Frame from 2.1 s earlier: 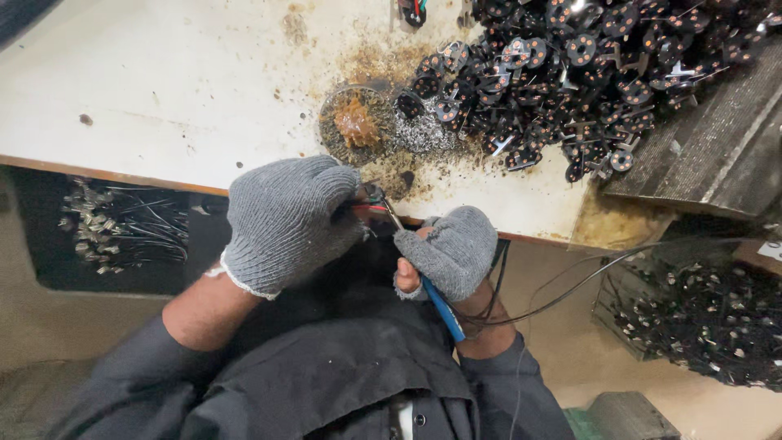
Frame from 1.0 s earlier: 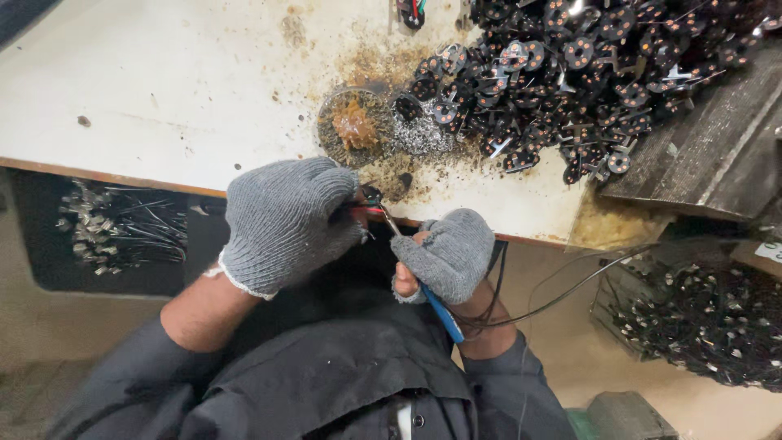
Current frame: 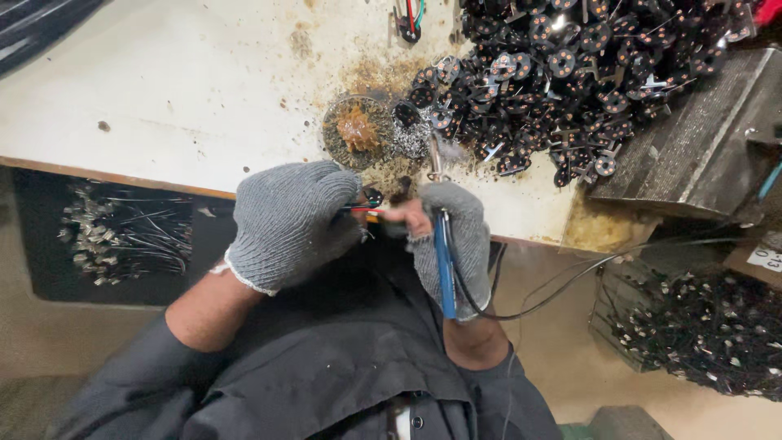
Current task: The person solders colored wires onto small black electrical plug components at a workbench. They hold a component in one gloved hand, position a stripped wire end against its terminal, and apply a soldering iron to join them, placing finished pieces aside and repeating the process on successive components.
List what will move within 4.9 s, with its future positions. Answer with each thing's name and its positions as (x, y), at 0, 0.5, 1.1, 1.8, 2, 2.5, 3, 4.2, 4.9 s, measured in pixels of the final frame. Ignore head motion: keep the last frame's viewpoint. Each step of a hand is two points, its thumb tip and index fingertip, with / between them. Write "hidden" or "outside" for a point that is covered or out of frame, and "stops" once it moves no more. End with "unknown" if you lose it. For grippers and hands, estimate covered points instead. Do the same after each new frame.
blue-handled soldering iron: (442, 242) (437, 231) (442, 240) (444, 243) (451, 249) (446, 260) (476, 223) (459, 231) (444, 238)
black plug component with colored wires: (371, 198) (374, 203) (385, 202) (385, 205) (389, 210) (379, 227) (307, 105) (308, 132) (325, 207)
left hand: (357, 224)/(350, 202) (351, 229)/(346, 213) (365, 222)/(365, 212) (364, 234)/(363, 214) (362, 243)/(375, 228) (368, 255)/(359, 243) (301, 128)/(290, 125) (314, 162)/(302, 158) (319, 243)/(305, 231)
right hand: (411, 209)/(426, 190) (385, 209)/(413, 196) (380, 228)/(435, 213) (387, 234)/(443, 219) (391, 244)/(454, 223) (377, 253)/(396, 240) (422, 198)/(485, 192) (407, 206)/(458, 198) (391, 215)/(416, 216)

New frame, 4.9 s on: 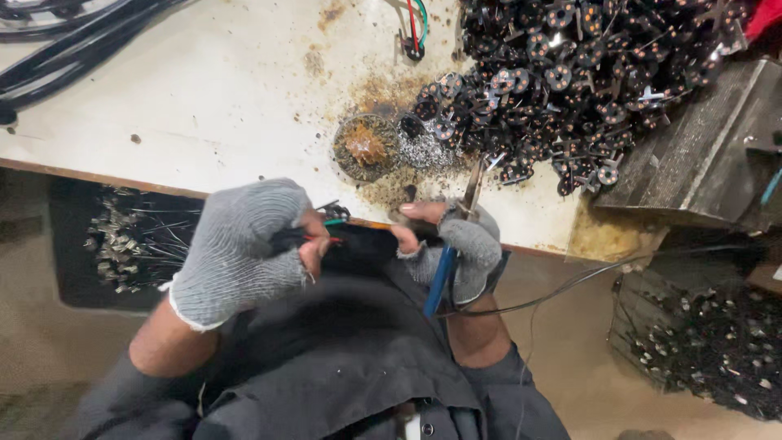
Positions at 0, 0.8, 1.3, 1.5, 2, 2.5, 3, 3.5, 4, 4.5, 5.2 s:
blue-handled soldering iron: (450, 247) (429, 239) (427, 243) (423, 245) (422, 246) (431, 250) (440, 283) stops
black plug component with colored wires: (335, 215) (378, 207) stops
left hand: (329, 249)/(315, 238) (369, 231)/(355, 220) (368, 224)/(357, 218) (371, 229)/(359, 220) (376, 227)/(364, 220) (375, 225)/(363, 217) (376, 225)/(364, 217) stops
right hand: (398, 224)/(422, 225) (385, 215)/(394, 194) (384, 229)/(396, 208) (384, 226)/(393, 208) (387, 221)/(393, 211) (378, 245)/(400, 221) (413, 263)/(413, 243) (415, 263)/(415, 241) (409, 268)/(413, 248) (411, 267)/(410, 252) (414, 265)/(416, 249)

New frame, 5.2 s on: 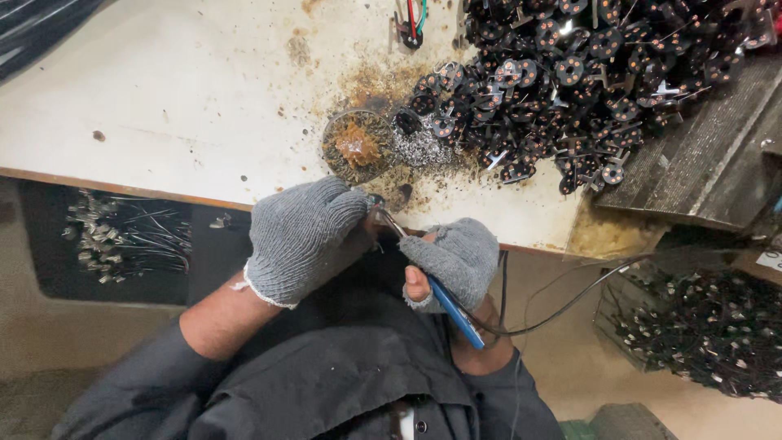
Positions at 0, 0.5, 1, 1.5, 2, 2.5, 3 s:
blue-handled soldering iron: (435, 285) (470, 250) (440, 234) (441, 239) (455, 281) (450, 278) (578, 237)
right hand: (408, 263)/(411, 246) (450, 256)/(460, 203) (390, 211)/(402, 200) (392, 219)/(410, 205) (425, 262)/(427, 247) (417, 262)/(418, 240) (532, 199)/(591, 197)

